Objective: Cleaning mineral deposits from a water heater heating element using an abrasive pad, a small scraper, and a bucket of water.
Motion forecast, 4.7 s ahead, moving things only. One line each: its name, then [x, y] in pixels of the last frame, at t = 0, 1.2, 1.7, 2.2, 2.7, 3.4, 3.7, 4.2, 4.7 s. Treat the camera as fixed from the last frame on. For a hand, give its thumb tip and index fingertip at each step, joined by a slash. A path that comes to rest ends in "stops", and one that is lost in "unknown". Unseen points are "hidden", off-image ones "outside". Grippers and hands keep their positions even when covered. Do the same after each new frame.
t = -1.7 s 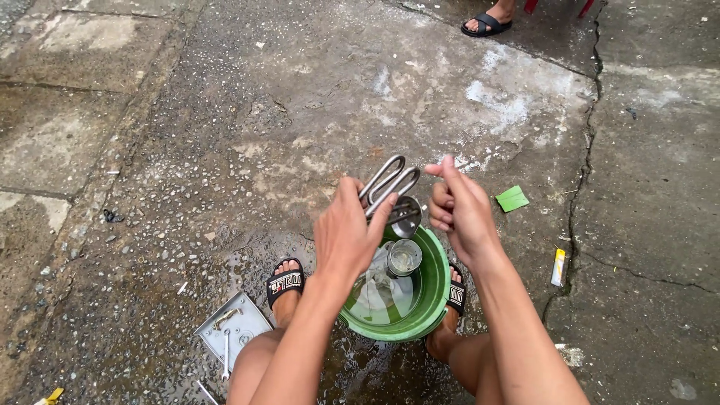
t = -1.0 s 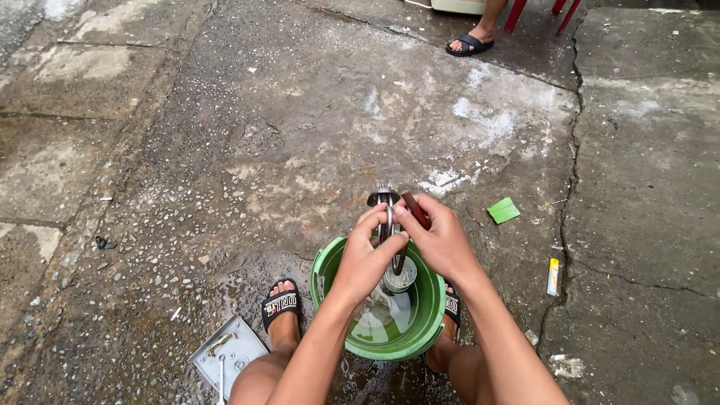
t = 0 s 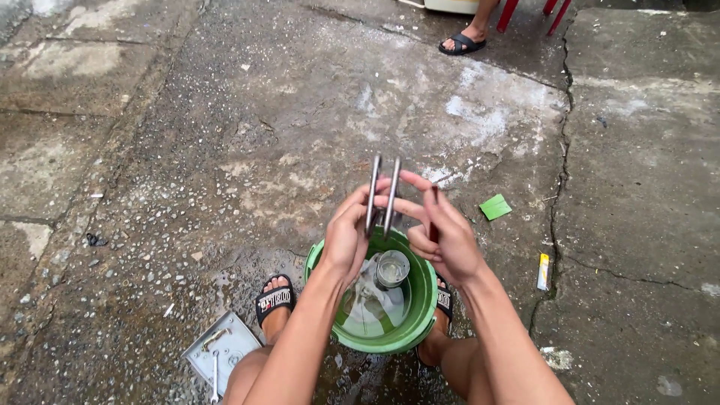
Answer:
looped steel heating element with oval flange: [382, 200] [344, 210] [348, 222] [352, 217] [346, 193] [353, 205] [343, 202] [366, 185] [390, 205]
small scraper with reddish-brown handle: [434, 214] [383, 217] hidden hidden hidden hidden hidden [410, 228] [424, 187]
left hand: [371, 218]/[391, 183] [340, 190]/[318, 204] [320, 181]/[320, 180] [303, 181]/[315, 198] [281, 197]/[317, 202] [294, 203]/[328, 209] [292, 202]/[325, 209] [327, 196]/[352, 215] [398, 225]/[409, 232]
right hand: [429, 188]/[403, 170] [382, 219]/[376, 198] [370, 237]/[360, 231] [370, 249]/[361, 244] [366, 242]/[358, 233] [374, 225]/[368, 224] [366, 251]/[358, 253] [387, 218]/[387, 202] [427, 194]/[423, 180]

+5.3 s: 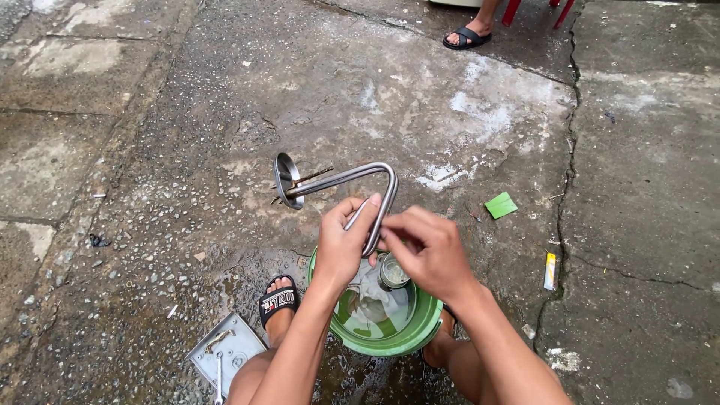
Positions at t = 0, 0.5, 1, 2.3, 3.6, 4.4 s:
looped steel heating element with oval flange: [360, 186] [356, 206] [366, 209] [370, 214] [370, 219] [350, 207]
small scraper with reddish-brown handle: [418, 196] [409, 211] hidden hidden [408, 235] [420, 212]
left hand: [373, 200]/[378, 214] [343, 187]/[370, 209] [356, 190]/[379, 210] [350, 194]/[372, 189] [343, 194]/[366, 183] [333, 193]/[348, 189]
right hand: [389, 227]/[381, 222] [413, 216]/[406, 194] [395, 219]/[385, 210] [377, 233]/[368, 223] [391, 218]/[381, 210] [416, 211]/[411, 201]

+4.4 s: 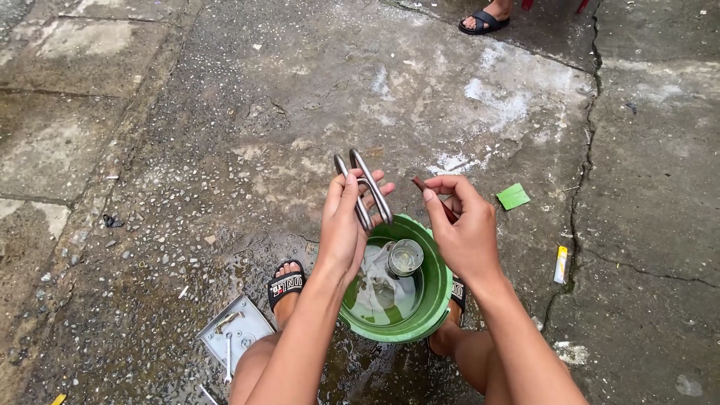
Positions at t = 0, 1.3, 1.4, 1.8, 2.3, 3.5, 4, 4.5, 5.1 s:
looped steel heating element with oval flange: [363, 191] [370, 189] [367, 187] [375, 178] [406, 210] [338, 173] [364, 180] stops
small scraper with reddish-brown handle: [435, 199] hidden hidden [413, 197] [443, 167] [438, 171] [420, 191] [419, 218] [427, 215]
left hand: [347, 176]/[361, 173] [365, 179]/[367, 178] [370, 180]/[369, 176] [383, 179]/[377, 166] [403, 215]/[375, 183] [290, 167]/[306, 156] [318, 164]/[343, 171] [362, 166]/[379, 170] [360, 178]/[360, 167]
right hand: [431, 197]/[427, 187] [482, 295]/[504, 311] [413, 202]/[383, 175] [392, 209]/[402, 186] [422, 165]/[431, 181] [433, 172]/[426, 153] [405, 194]/[401, 157] [385, 228]/[385, 177] [380, 221]/[386, 198]

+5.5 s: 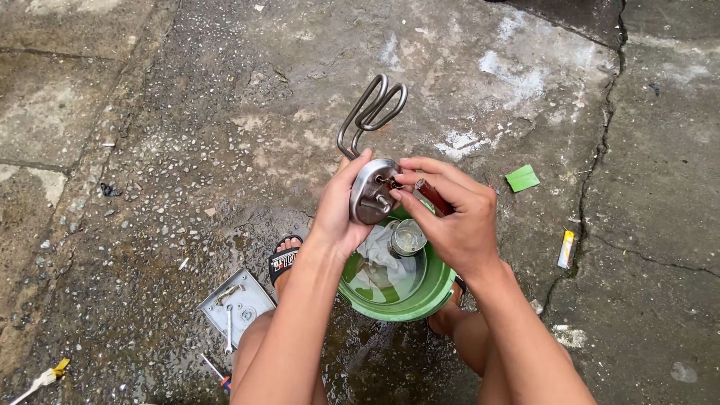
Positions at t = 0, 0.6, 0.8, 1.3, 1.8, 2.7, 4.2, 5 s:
looped steel heating element with oval flange: [370, 155] [371, 162] [370, 164] [374, 167] [373, 163] [370, 161] [370, 170] [390, 151]
small scraper with reddish-brown handle: [434, 197] [435, 189] [433, 186] [426, 183] [434, 185] [434, 195] [427, 191] [445, 166]
left hand: [364, 154]/[367, 146] [368, 150]/[367, 165] [365, 155]/[365, 166] [373, 154]/[373, 168] [370, 151]/[382, 161] [364, 149]/[367, 150] [364, 154]/[370, 167] [337, 130]/[369, 126]
right hand: [394, 191]/[396, 179] [396, 194]/[395, 184] [398, 197]/[395, 183] [401, 200]/[399, 186] [397, 196]/[399, 183] [404, 189]/[396, 185] [398, 198]/[390, 191] [415, 175]/[415, 165]

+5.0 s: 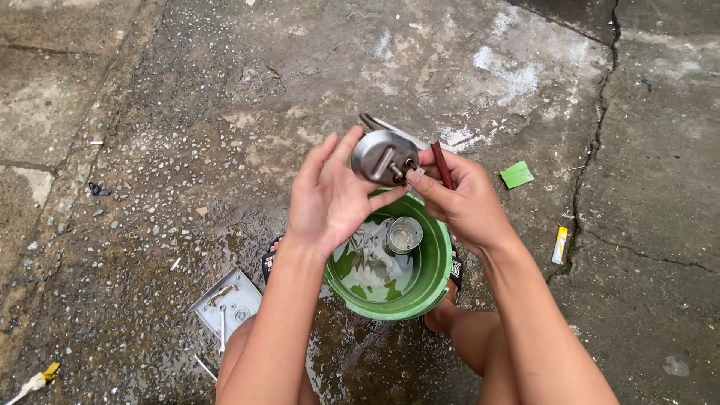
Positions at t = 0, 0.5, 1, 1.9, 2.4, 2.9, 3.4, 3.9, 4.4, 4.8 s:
looped steel heating element with oval flange: [386, 152] [375, 156] [372, 161] [373, 161] [367, 159] [372, 159] [375, 159] [379, 160] stops
small scraper with reddish-brown handle: [442, 166] [429, 175] [426, 180] [425, 180] [435, 195] [430, 193] [431, 193] [432, 198] [433, 194] [435, 184]
left hand: [330, 131]/[363, 126] [329, 136]/[395, 140] [323, 133]/[393, 143] [326, 131]/[392, 141] [329, 137]/[390, 137] [334, 142]/[395, 139] [337, 139]/[399, 140] [340, 140]/[403, 140] [347, 141]/[404, 145] [352, 140]/[403, 148]
right hand: [411, 176]/[412, 166] [399, 182]/[401, 179] [388, 192]/[393, 184] [387, 192]/[394, 187] [389, 199]/[399, 185] [387, 193]/[393, 178] [385, 196]/[391, 181] [387, 194]/[391, 179] [389, 197]/[392, 186] [395, 200]/[399, 185]

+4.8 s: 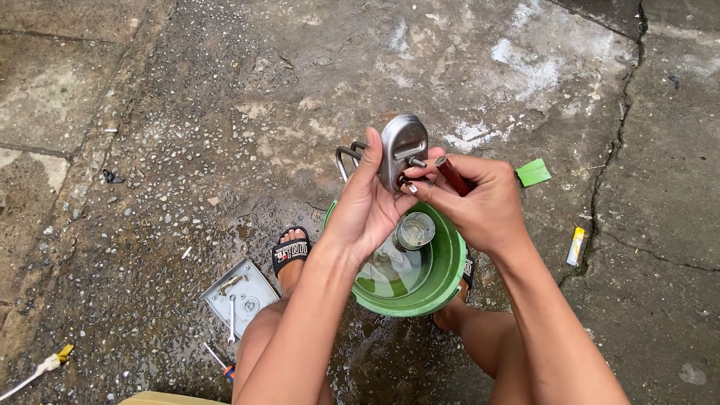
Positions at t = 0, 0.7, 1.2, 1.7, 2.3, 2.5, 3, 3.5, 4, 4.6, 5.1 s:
looped steel heating element with oval flange: [396, 154] [394, 155] [393, 157] [374, 163] [377, 171] [377, 171] [372, 170] [343, 164] [325, 157] [375, 160] [378, 163]
small scraper with reddish-brown handle: [452, 177] [447, 180] [446, 184] [449, 183] [435, 191] [432, 192] [452, 174] [436, 153] [444, 162] [456, 175] [418, 194]
left hand: [368, 129]/[419, 139] [362, 128]/[414, 146] [357, 122]/[416, 142] [362, 119]/[399, 141] [381, 116]/[413, 154] [384, 118]/[412, 155] [380, 120]/[404, 156] [378, 125]/[380, 155] [365, 129]/[345, 153] [362, 118]/[408, 146] [374, 122]/[413, 138]
right hand: [409, 192]/[414, 177] [397, 189]/[404, 177] [397, 189]/[405, 176] [407, 178]/[405, 168] [403, 186]/[393, 187] [403, 187]/[393, 186] [411, 175]/[412, 166] [415, 173]/[412, 171] [379, 288]/[380, 287] [413, 182]/[410, 164] [386, 190]/[389, 170]

